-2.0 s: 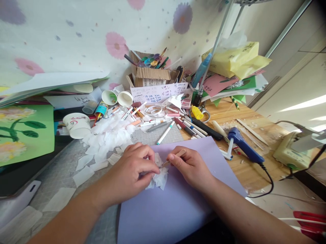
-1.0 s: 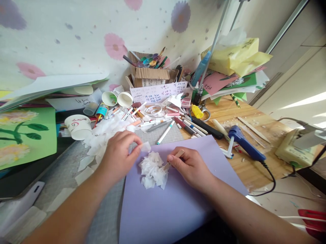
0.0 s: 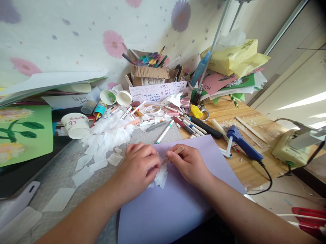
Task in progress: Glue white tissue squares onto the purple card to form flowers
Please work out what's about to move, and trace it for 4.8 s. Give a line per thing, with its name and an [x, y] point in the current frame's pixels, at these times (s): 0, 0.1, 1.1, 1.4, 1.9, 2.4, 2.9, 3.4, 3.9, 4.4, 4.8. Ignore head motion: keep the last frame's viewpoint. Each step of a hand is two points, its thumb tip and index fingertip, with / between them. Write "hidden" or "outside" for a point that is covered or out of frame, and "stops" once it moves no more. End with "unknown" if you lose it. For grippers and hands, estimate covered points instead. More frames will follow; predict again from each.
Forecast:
white tissue square: [161, 162] [161, 163] [158, 160] [158, 159] [158, 161] [158, 160] [155, 159] hidden hidden hidden hidden
white tissue square: hidden hidden hidden hidden hidden hidden hidden [118, 140] [110, 138] [112, 141] [158, 155]
left hand: [157, 166]/[157, 171] [157, 165]/[157, 170] [156, 161]/[155, 163] [154, 164]/[156, 165] [154, 173]/[154, 176] [154, 174]/[160, 173] [145, 164]/[151, 166] [121, 145]/[121, 137] [116, 137]/[116, 141] [124, 138]/[124, 139] [152, 159]/[153, 163]
right hand: [167, 152]/[169, 162] [166, 153]/[169, 163] [170, 151]/[171, 161] [167, 152]/[169, 161] [167, 156]/[169, 166] [171, 153]/[175, 164] [166, 157]/[172, 168] stops

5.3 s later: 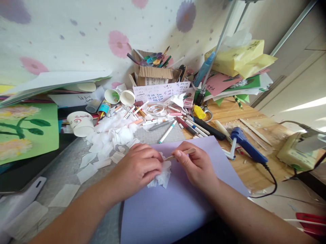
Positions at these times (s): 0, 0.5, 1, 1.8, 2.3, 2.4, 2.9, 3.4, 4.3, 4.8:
thin wooden stick: [180, 154] [173, 157] [175, 155] [178, 150] [172, 157] [170, 159] [175, 154] [173, 154] [177, 153] [175, 150]
white tissue square: [164, 161] [159, 160] [157, 159] [161, 159] [158, 160] [157, 160] [159, 159] [159, 159] hidden hidden
left hand: [161, 170]/[160, 174] [154, 160]/[157, 163] [152, 162]/[155, 162] [156, 177]/[157, 182] [152, 174]/[156, 182] [152, 172]/[154, 179] [154, 172]/[160, 176] [153, 173]/[160, 177] [156, 158]/[155, 162] [151, 157]/[157, 155]
right hand: [176, 151]/[175, 160] [164, 158]/[168, 168] [170, 152]/[173, 162] [175, 146]/[177, 157] [165, 156]/[169, 166] [162, 158]/[166, 169] [171, 152]/[173, 162] [166, 153]/[165, 160] [173, 150]/[175, 160] [170, 148]/[170, 156]

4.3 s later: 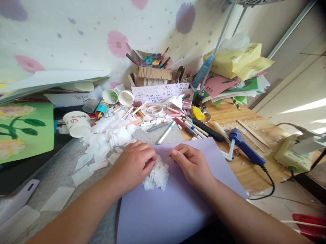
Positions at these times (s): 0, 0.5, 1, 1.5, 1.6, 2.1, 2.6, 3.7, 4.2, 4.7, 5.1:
thin wooden stick: [176, 155] [174, 151] [172, 150] [170, 153] [171, 152] [171, 153] [166, 150] [174, 149] [169, 154] [167, 163] [164, 173]
left hand: [154, 160]/[153, 163] [149, 158]/[155, 157] [150, 161]/[157, 157] [152, 158]/[155, 159] [150, 155]/[154, 155] [149, 160]/[151, 159] [150, 162]/[154, 163] [150, 173]/[151, 169] [147, 173]/[150, 173] stops
right hand: [171, 152]/[174, 162] [168, 150]/[168, 158] [167, 149]/[167, 157] [162, 154]/[160, 161] [162, 154]/[160, 162] [165, 151]/[163, 159] [159, 152]/[162, 162] [169, 146]/[173, 156] [163, 153]/[169, 163] [161, 163]/[168, 175] [160, 175]/[160, 185]

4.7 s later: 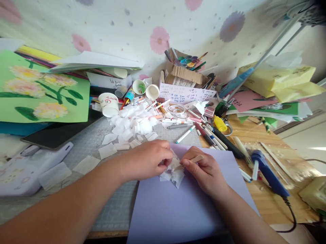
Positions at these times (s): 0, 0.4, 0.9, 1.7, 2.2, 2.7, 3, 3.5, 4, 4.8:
thin wooden stick: [190, 162] [189, 170] [185, 168] [185, 172] [185, 167] [188, 166] [189, 164] [190, 163] [188, 165] [188, 166]
left hand: [163, 166]/[165, 169] [164, 164]/[165, 168] [165, 170]/[169, 164] [163, 165]/[163, 167] [164, 171]/[163, 168] [168, 163]/[168, 166] [171, 164]/[170, 164] [171, 164]/[172, 166] [173, 162]/[173, 164] [170, 163]/[172, 166]
right hand: [184, 160]/[189, 173] [184, 170]/[183, 180] [177, 169]/[174, 174] [177, 173]/[177, 182] [177, 169]/[175, 174] [179, 167]/[178, 174] [182, 163]/[182, 172] [183, 163]/[183, 173] [180, 165]/[177, 169] [182, 164]/[181, 173]

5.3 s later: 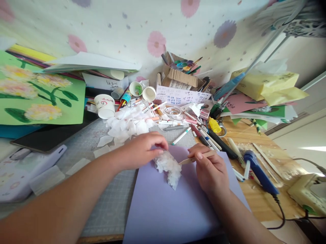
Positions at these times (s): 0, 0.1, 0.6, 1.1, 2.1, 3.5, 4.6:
thin wooden stick: [194, 158] [190, 160] [182, 159] [195, 154] [192, 159] [179, 188] [182, 190]
white tissue square: hidden hidden hidden [149, 138] [166, 159] [167, 174] [167, 173]
left hand: [162, 150]/[166, 152] [158, 143]/[160, 143] [158, 151]/[159, 150] [150, 144]/[148, 138] [167, 152]/[168, 155] [161, 172]/[164, 176] [157, 168]/[157, 175]
right hand: [196, 155]/[192, 163] [191, 157]/[190, 168] [178, 157]/[181, 169] [193, 151]/[191, 160] [191, 160]/[185, 157] [174, 185]/[167, 185] [175, 183]/[169, 184]

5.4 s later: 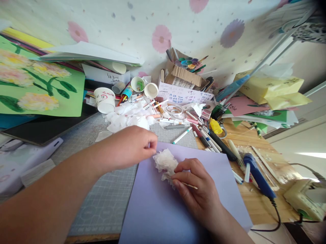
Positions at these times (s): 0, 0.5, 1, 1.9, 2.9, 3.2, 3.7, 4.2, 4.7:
white tissue square: [134, 143] [135, 142] [137, 139] [165, 169] [168, 176] stops
white tissue square: hidden hidden hidden hidden hidden hidden hidden [128, 130] [131, 124]
left hand: [150, 151]/[150, 157] [131, 145]/[136, 142] [135, 143]/[133, 146] [161, 167]/[167, 164] [163, 171]/[162, 178] [161, 174]/[161, 180] [144, 162]/[147, 170] [131, 136]/[130, 131] [134, 128]/[131, 130]

